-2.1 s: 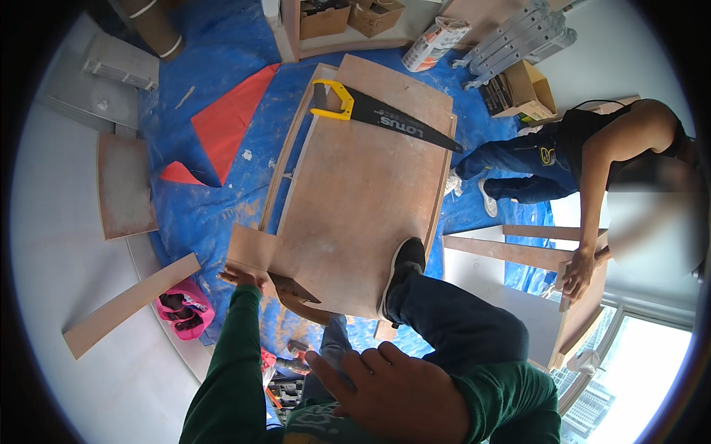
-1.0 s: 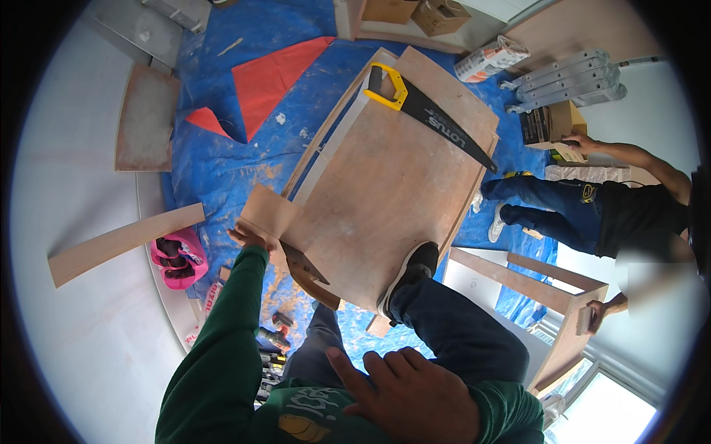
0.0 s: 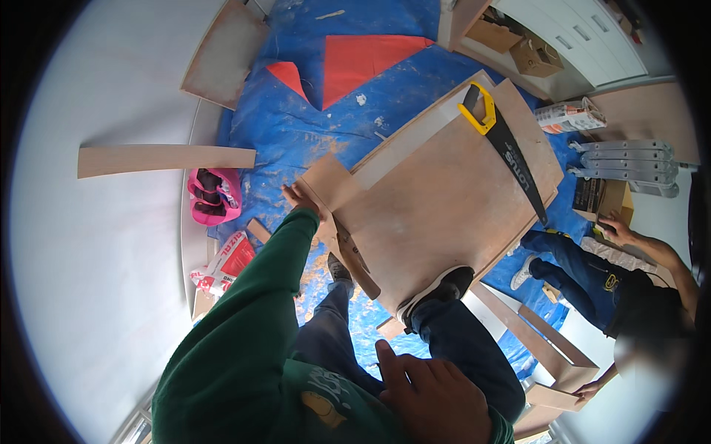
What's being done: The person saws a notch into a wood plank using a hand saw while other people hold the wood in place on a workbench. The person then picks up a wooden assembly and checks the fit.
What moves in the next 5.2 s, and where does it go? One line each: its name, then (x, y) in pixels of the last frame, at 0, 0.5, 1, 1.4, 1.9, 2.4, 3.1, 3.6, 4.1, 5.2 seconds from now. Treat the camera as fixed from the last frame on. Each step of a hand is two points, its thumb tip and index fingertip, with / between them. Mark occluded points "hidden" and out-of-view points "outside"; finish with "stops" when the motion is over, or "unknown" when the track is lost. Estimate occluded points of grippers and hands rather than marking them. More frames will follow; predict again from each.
left hand: (318, 225)/(299, 209) (317, 225)/(299, 208) (309, 223)/(293, 203) (306, 196)/(280, 189) (309, 202)/(282, 194) (314, 221)/(293, 199) (312, 221)/(290, 201) (309, 218)/(287, 201) (309, 222)/(289, 204) (305, 225)/(287, 212)
right hand: (383, 404)/(389, 357) (388, 403)/(383, 371) (393, 397)/(393, 365) (386, 399)/(390, 363) (379, 411)/(386, 363) (378, 408)/(387, 358) (378, 402)/(387, 355) (377, 404)/(386, 355) (371, 403)/(380, 356) (408, 360)/(461, 297)

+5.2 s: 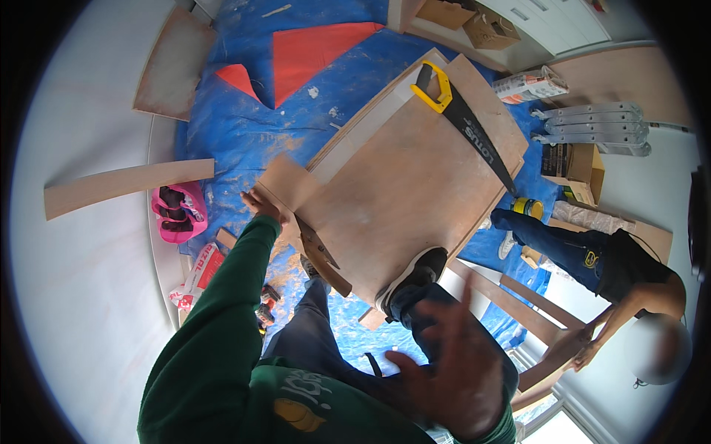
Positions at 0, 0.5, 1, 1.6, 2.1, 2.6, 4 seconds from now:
left hand: (277, 224)/(257, 213) (296, 219)/(275, 205) (281, 205)/(269, 184) (280, 206)/(270, 180) (287, 210)/(269, 182) (298, 223)/(277, 204) (299, 225)/(269, 185)
right hand: (390, 361)/(438, 291) (345, 344)/(364, 285) (333, 297)/(346, 252) (342, 296)/(353, 262) (361, 281)/(366, 267) (358, 285)/(360, 277) (325, 269)/(327, 244)

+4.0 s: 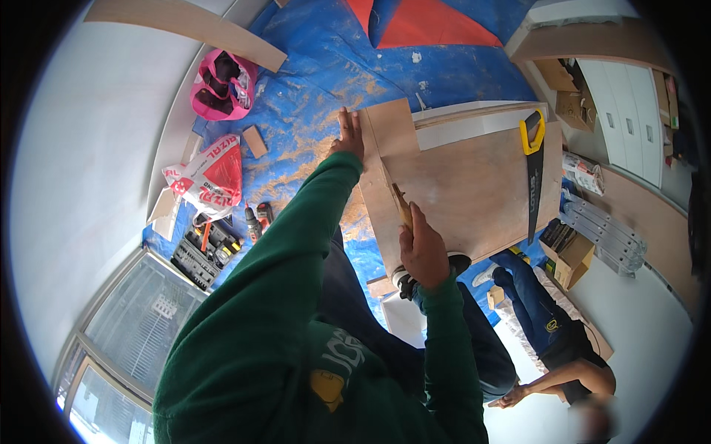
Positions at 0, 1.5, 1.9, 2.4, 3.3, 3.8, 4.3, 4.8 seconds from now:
wooden-handled hand saw: (399, 198) (421, 242) (417, 248) (409, 231) (406, 200) (407, 185) (404, 197) (419, 240)
right hand: (406, 229)/(418, 207) (429, 284)/(450, 258) (431, 301)/(444, 280) (414, 271)/(429, 249) (410, 229)/(420, 220) (410, 212)/(419, 209) (411, 227)/(420, 223) (431, 285)/(441, 272)

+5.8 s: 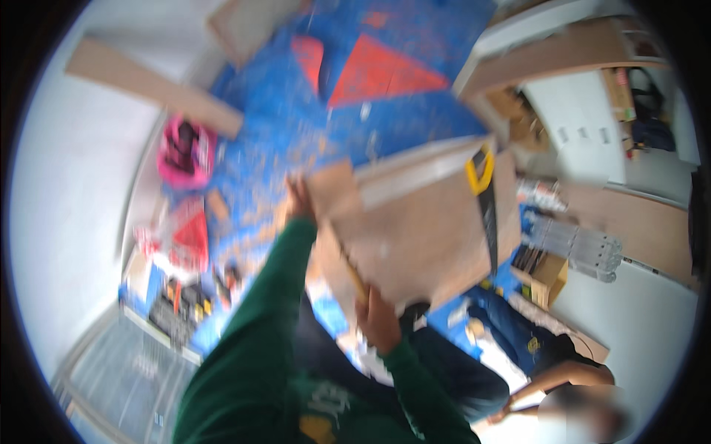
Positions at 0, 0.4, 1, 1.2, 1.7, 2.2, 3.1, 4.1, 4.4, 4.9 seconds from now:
wooden-handled hand saw: (349, 264) (339, 244) (331, 240) (340, 243) (327, 234) (336, 238) (356, 286) (347, 259) (357, 287) (361, 296)
left hand: (300, 213)/(303, 186) (305, 212)/(301, 180) (302, 213)/(297, 179) (307, 217)/(295, 184) (308, 228)/(293, 183) (314, 229)/(291, 175) (314, 227)/(291, 175) (318, 225)/(298, 173) (316, 227)/(289, 175) (312, 228)/(286, 175)
right hand: (355, 296)/(366, 281) (341, 272)/(351, 248) (327, 268)/(338, 245) (335, 265)/(343, 246) (330, 244)/(335, 242) (358, 273)/(362, 246) (385, 340)/(398, 321) (360, 284)/(367, 276) (371, 319)/(379, 308) (385, 338)/(391, 321)

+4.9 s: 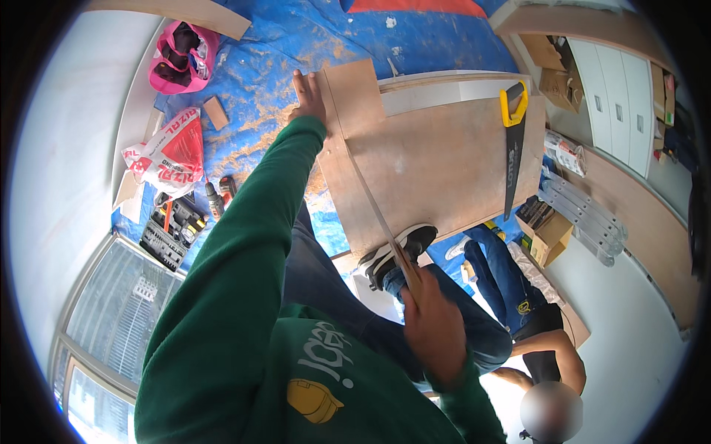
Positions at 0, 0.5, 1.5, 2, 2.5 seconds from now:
wooden-handled hand saw: (386, 226) (393, 240) (384, 228) (382, 212) (378, 183)
left hand: (333, 137)/(312, 74) (329, 136)/(315, 76) (329, 136)/(313, 80) (330, 140)/(321, 80) (331, 132)/(327, 73)
right hand: (406, 283)/(415, 263) (413, 306)/(426, 282) (403, 295)/(414, 270) (394, 260)/(405, 242) (382, 212)/(393, 206)

